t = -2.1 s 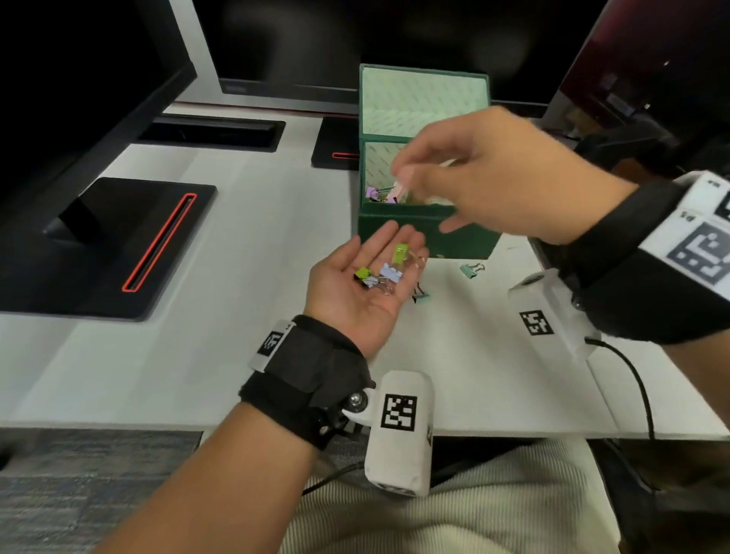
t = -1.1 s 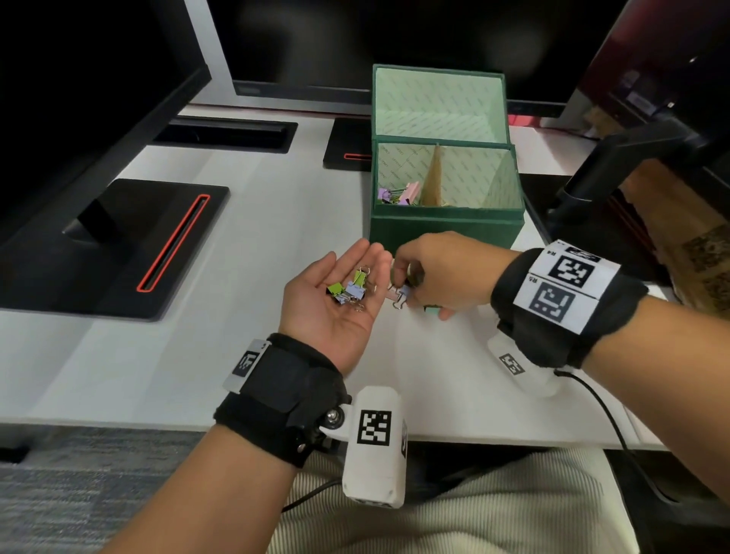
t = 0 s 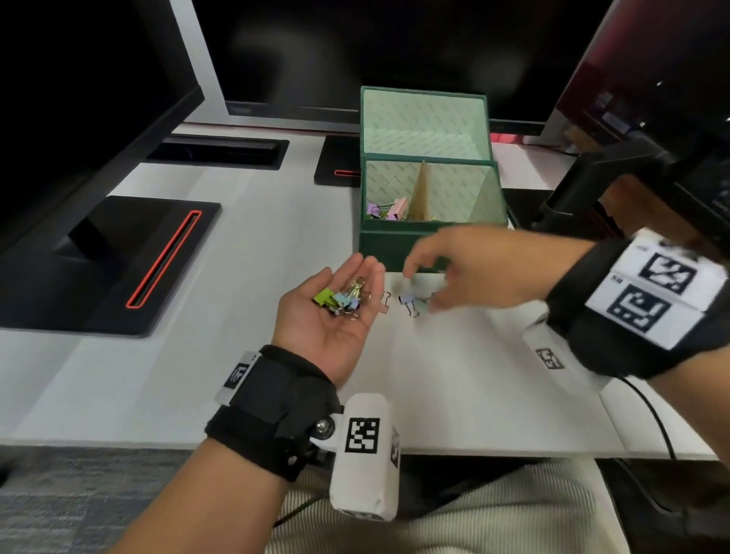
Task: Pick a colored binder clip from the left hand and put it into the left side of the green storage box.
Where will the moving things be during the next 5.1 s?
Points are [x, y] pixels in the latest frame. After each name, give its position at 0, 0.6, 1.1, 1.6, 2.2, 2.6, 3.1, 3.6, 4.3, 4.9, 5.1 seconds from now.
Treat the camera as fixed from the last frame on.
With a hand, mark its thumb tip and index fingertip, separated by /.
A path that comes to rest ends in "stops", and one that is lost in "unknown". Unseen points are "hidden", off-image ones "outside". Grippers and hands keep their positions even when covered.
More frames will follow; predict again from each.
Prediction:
handful of colored binder clips: [341, 299] [331, 303] [334, 306] [359, 309] [314, 298] [326, 298] [396, 311] [406, 315] [393, 305] stops
light blue binder clip: [408, 302] hidden hidden hidden [299, 286] hidden hidden hidden hidden hidden hidden
mint green binder clip: [341, 300] [331, 305] [332, 308] [352, 322] [375, 337] [419, 307] [392, 320] [402, 327] [397, 309] [463, 175] [461, 183]
mint green binder clip: hidden hidden hidden hidden [314, 301] [329, 300] [403, 308] [409, 314] [403, 298] [395, 304] [392, 303]
lime green binder clip: [355, 289] [345, 294] [347, 296] [344, 293] [340, 289] [338, 286] [377, 293] [420, 300] [412, 294] [405, 289] [402, 287]
lime green binder clip: [323, 297] [315, 302] [317, 303] [345, 303] [295, 299] [307, 302] [379, 306] [386, 312] [380, 298] [374, 305] [371, 304]
left hand: [340, 269]/[371, 261] [329, 272]/[359, 265] [332, 275]/[361, 268] [355, 282]/[379, 264] [312, 270]/[339, 258] [321, 269]/[349, 255] [385, 273]/[422, 261] [404, 277]/[441, 267] [387, 267]/[424, 253] stops
right hand: [421, 303]/[405, 272] [417, 304]/[411, 303] [435, 304]/[419, 314] [348, 295]/[333, 283] [378, 348]/[350, 327] [424, 319]/[415, 325] [404, 288]/[380, 253] [488, 192]/[468, 181] [396, 328]/[393, 297] [473, 170]/[452, 165] [466, 173]/[464, 167]

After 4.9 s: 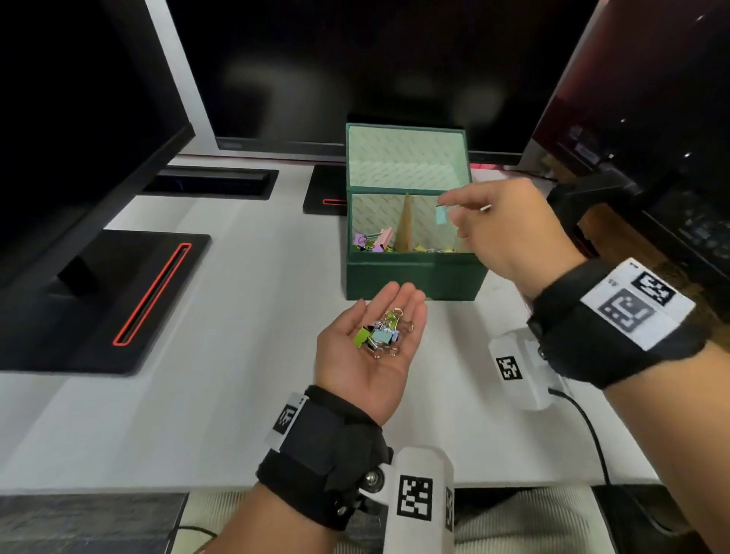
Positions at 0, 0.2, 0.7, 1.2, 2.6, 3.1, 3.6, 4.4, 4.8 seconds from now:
handful of colored binder clips: [382, 335] [377, 334] [371, 325] [375, 333] [369, 346] [376, 346] [373, 340] [370, 338] [367, 340]
lime green binder clip: [391, 321] [388, 319] [383, 307] hidden hidden hidden [367, 337] [390, 261] hidden
left hand: [374, 299]/[407, 289] [371, 299]/[407, 288] [357, 294]/[391, 277] [364, 297]/[395, 283] [365, 308]/[396, 300] [373, 305]/[402, 296] [369, 304]/[401, 290] stops
right hand: [453, 206]/[432, 201] [447, 207]/[444, 201] [390, 310]/[373, 300] [387, 309]/[365, 304] [374, 343]/[360, 334] [384, 313]/[375, 313] [427, 224]/[422, 231] [397, 266]/[394, 266] [407, 273]/[407, 271]

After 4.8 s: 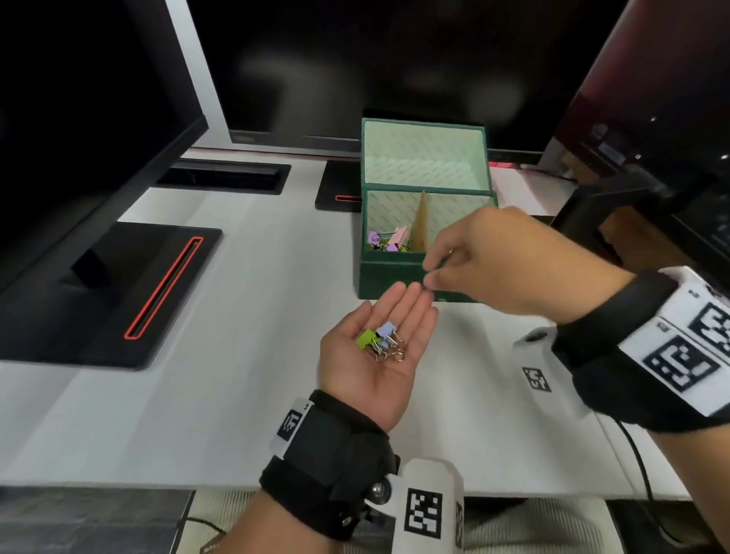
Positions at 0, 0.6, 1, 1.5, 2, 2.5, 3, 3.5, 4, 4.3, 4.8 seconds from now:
light blue binder clip: [386, 331] [405, 299] hidden hidden hidden hidden hidden hidden hidden hidden hidden
lime green binder clip: [365, 338] [373, 335] [375, 337] [390, 336] [465, 198] hidden hidden hidden hidden hidden hidden
light blue binder clip: hidden [389, 342] [390, 346] [397, 348] [398, 349] [394, 347] [443, 237] hidden hidden hidden hidden
lime green binder clip: hidden hidden hidden hidden [382, 356] [381, 356] [380, 351] [383, 353] [409, 284] hidden hidden
left hand: [379, 303]/[415, 288] [384, 302]/[417, 288] [385, 301]/[422, 287] [392, 307]/[416, 303] [390, 307]/[428, 293] [383, 305]/[417, 289] [390, 302]/[429, 290] [393, 303]/[424, 295] [393, 283]/[422, 276] [415, 235]/[435, 231] [369, 172]/[365, 186]
right hand: [425, 273]/[424, 271] [400, 302]/[396, 300] [448, 243]/[439, 245] [407, 340]/[378, 324] [468, 204]/[462, 195] [398, 347]/[384, 339] [434, 247]/[436, 237] [398, 305]/[391, 302] [417, 292]/[397, 293] [457, 222]/[451, 215] [489, 154]/[488, 171]

